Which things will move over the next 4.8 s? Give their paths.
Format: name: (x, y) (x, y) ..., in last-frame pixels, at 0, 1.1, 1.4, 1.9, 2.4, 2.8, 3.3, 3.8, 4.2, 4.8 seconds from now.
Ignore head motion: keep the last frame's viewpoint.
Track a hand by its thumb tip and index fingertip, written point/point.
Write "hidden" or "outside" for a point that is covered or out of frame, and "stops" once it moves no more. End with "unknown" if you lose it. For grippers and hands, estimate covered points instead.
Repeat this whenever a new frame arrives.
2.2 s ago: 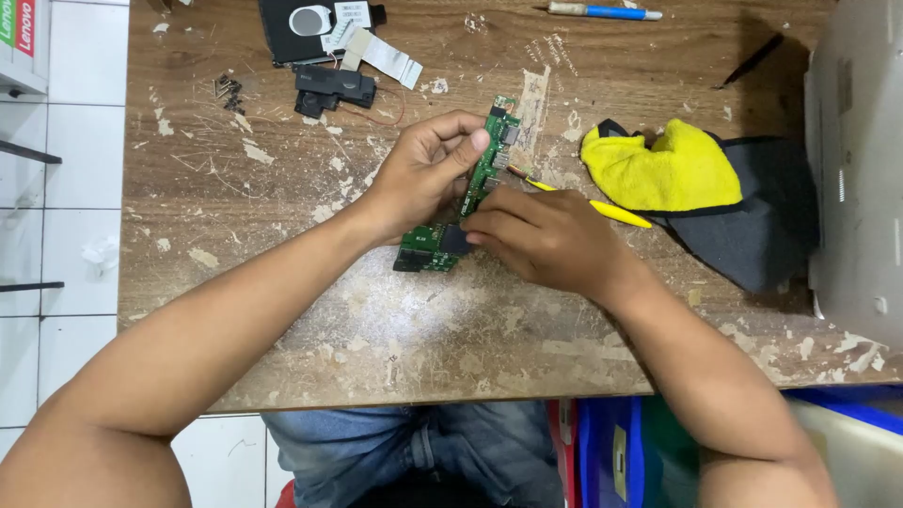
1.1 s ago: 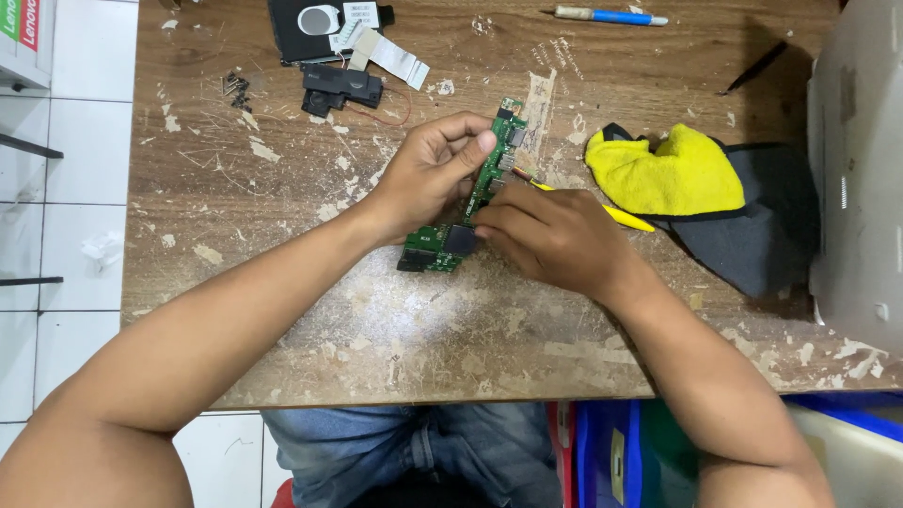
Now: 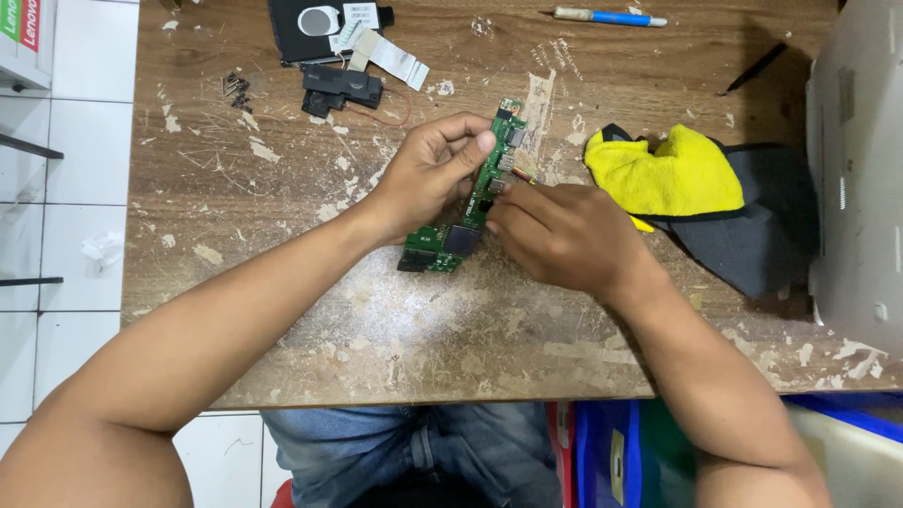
green circuit board: (478, 195) (476, 198) (481, 199) (483, 196) (482, 196) (485, 204) (487, 203) (486, 201) (486, 208) (482, 217)
small black cleaning tool: hidden hidden hidden hidden hidden hidden hidden (546, 176) (568, 176) (566, 171)
left hand: (482, 142)/(501, 139) (487, 139)/(506, 135) (489, 139)/(508, 138) (487, 140)/(505, 137) (486, 139)/(507, 138) (496, 154)/(516, 161) (500, 158)/(520, 163) (493, 158)/(511, 153) (501, 162)/(521, 162) (504, 174)/(527, 177)
right hand: (494, 217)/(496, 214) (488, 203)/(481, 199) (493, 191)/(491, 185) (508, 182)/(507, 182) (503, 184)/(502, 185) (503, 185)/(494, 180) (516, 173)/(513, 168) (530, 166)/(531, 167) (545, 160)/(536, 161) (543, 157)/(534, 150)

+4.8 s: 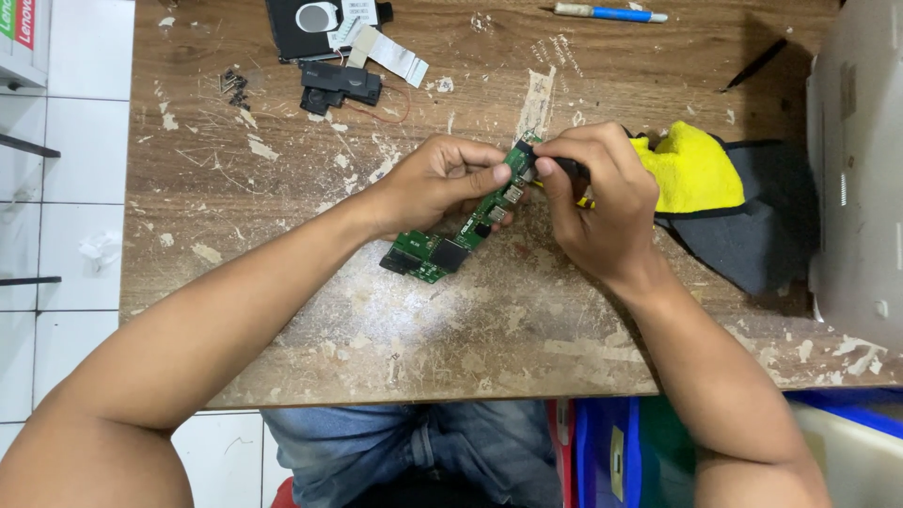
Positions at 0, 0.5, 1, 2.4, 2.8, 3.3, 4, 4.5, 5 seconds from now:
green circuit board: (483, 214) (481, 217) (479, 219) (476, 231) (476, 234) (484, 229) (484, 235) (491, 209) (488, 184)
left hand: (504, 172)/(528, 175) (500, 174)/(521, 178) (502, 179)/(519, 185) (504, 187)/(520, 192) (498, 172)/(519, 185) (502, 168)/(531, 158) (511, 182)/(539, 155) (492, 142)/(516, 114) (482, 132)/(500, 90)
right hand: (544, 154)/(535, 147) (551, 153)/(542, 146) (547, 164)/(541, 161) (543, 164)/(530, 153) (536, 167)/(525, 163) (540, 167)/(532, 167) (524, 174)/(514, 169) (501, 187)/(497, 187) (489, 223)/(483, 216)

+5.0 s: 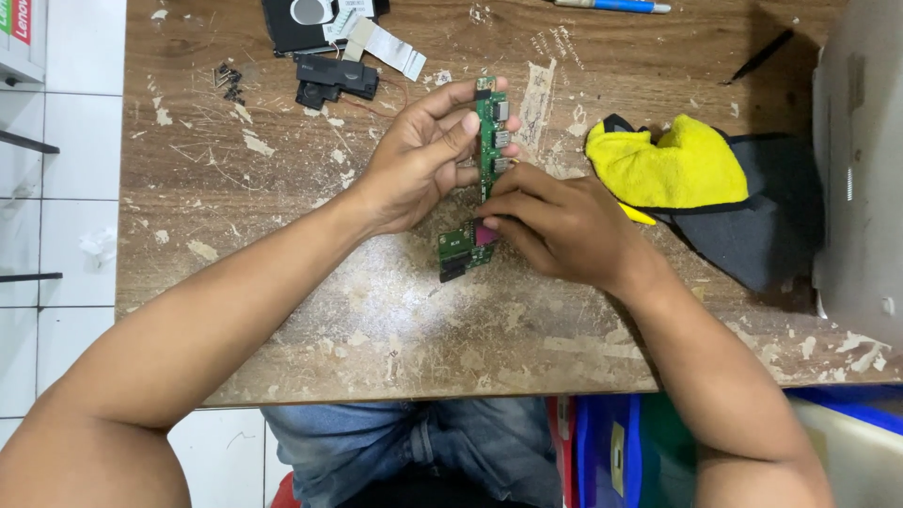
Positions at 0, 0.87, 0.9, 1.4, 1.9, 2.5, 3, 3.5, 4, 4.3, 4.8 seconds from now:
right hand: (488, 219)/(481, 212) (492, 212)/(484, 206) (492, 214)/(484, 208) (492, 224)/(485, 212) (507, 218)/(509, 213) (503, 218)/(499, 208) (504, 211)/(507, 206) (513, 199)/(515, 201) (509, 204)/(508, 201) (504, 199)/(497, 183) (497, 232)/(487, 225)

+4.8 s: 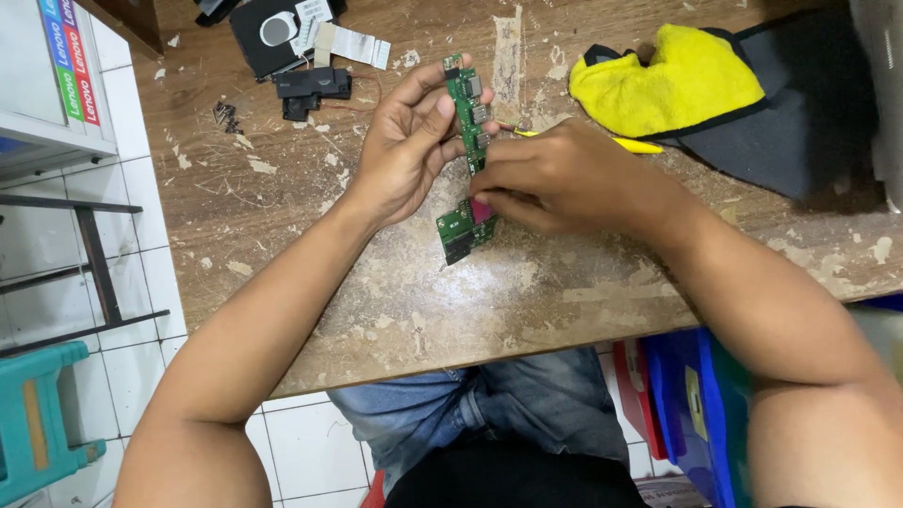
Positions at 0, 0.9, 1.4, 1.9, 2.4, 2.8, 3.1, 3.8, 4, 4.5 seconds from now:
green circuit board: (473, 157) (486, 134) (473, 131) (470, 128) (467, 131) (469, 124) stops
left hand: (454, 106)/(466, 60) (480, 147)/(472, 59) (468, 125)/(448, 45) (465, 113)/(444, 39) (467, 114)/(450, 42) (461, 106)/(445, 41) stops
right hand: (483, 197)/(472, 192) (487, 172)/(496, 171) (476, 185)/(465, 179) (470, 179)/(463, 169) (468, 191)/(455, 183) (468, 193)/(456, 184) (466, 211)/(450, 201) (463, 200)/(454, 188) (466, 184)/(451, 175) (459, 208)/(446, 198)

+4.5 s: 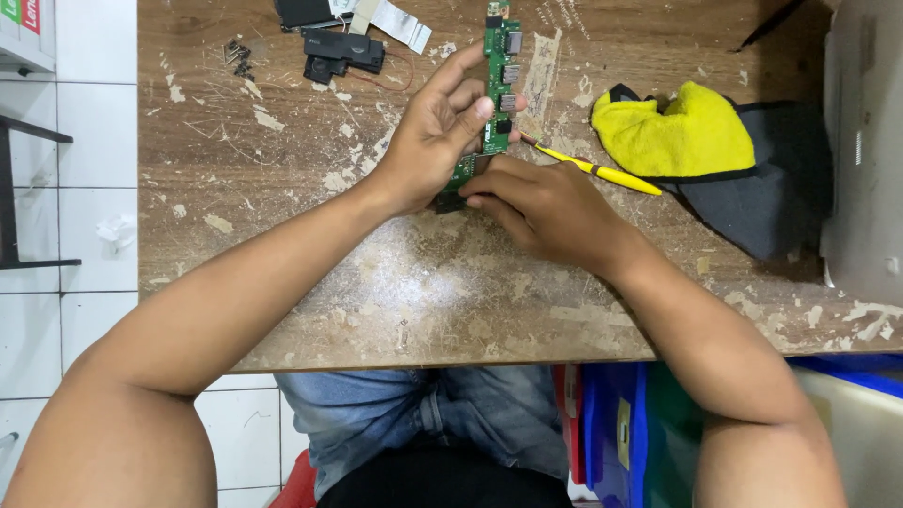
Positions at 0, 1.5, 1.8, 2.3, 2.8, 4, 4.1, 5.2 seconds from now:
left hand: (492, 104)/(490, 41) (477, 96)/(487, 41) (474, 93)/(487, 38) (474, 93)/(487, 41) (472, 89)/(484, 34) (474, 90)/(484, 35) (475, 90)/(484, 33) (480, 94)/(480, 38)
right hand: (474, 206)/(463, 194) (456, 200)/(446, 184) (451, 203)/(447, 196) (455, 192)/(443, 176) (463, 180)/(456, 169) (464, 179)/(464, 171) (470, 172)/(474, 170) (475, 174)/(481, 171)

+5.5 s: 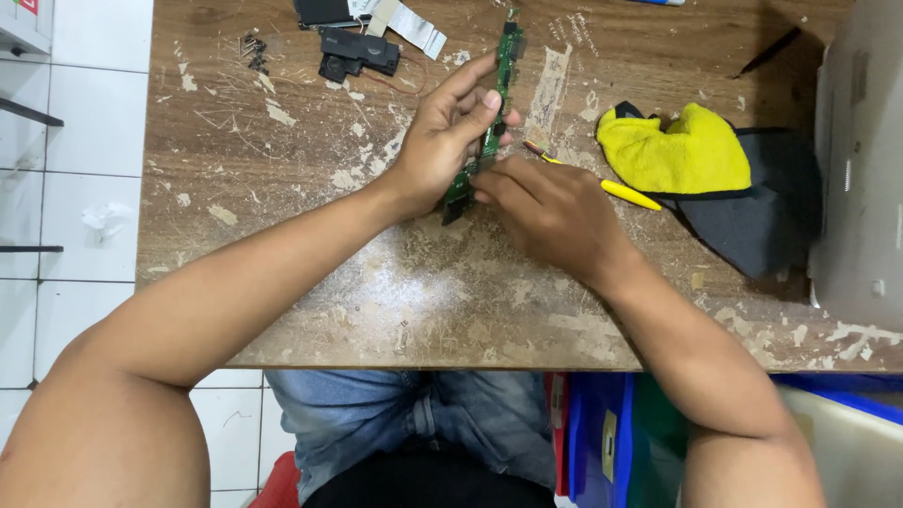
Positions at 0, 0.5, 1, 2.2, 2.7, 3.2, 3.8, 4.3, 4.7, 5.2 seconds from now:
left hand: (496, 103)/(497, 51) (500, 107)/(503, 58) (500, 106)/(504, 59) (501, 106)/(509, 59) (504, 106)/(510, 60) (505, 110)/(516, 64) stops
right hand: (479, 191)/(480, 184) (482, 198)/(493, 202) (478, 207)/(474, 200) (484, 204)/(485, 196) (484, 186)/(480, 173) (491, 177)/(494, 179) (474, 207)/(471, 200) (484, 200)/(486, 201) (488, 197)/(491, 204) (477, 203)/(479, 205)

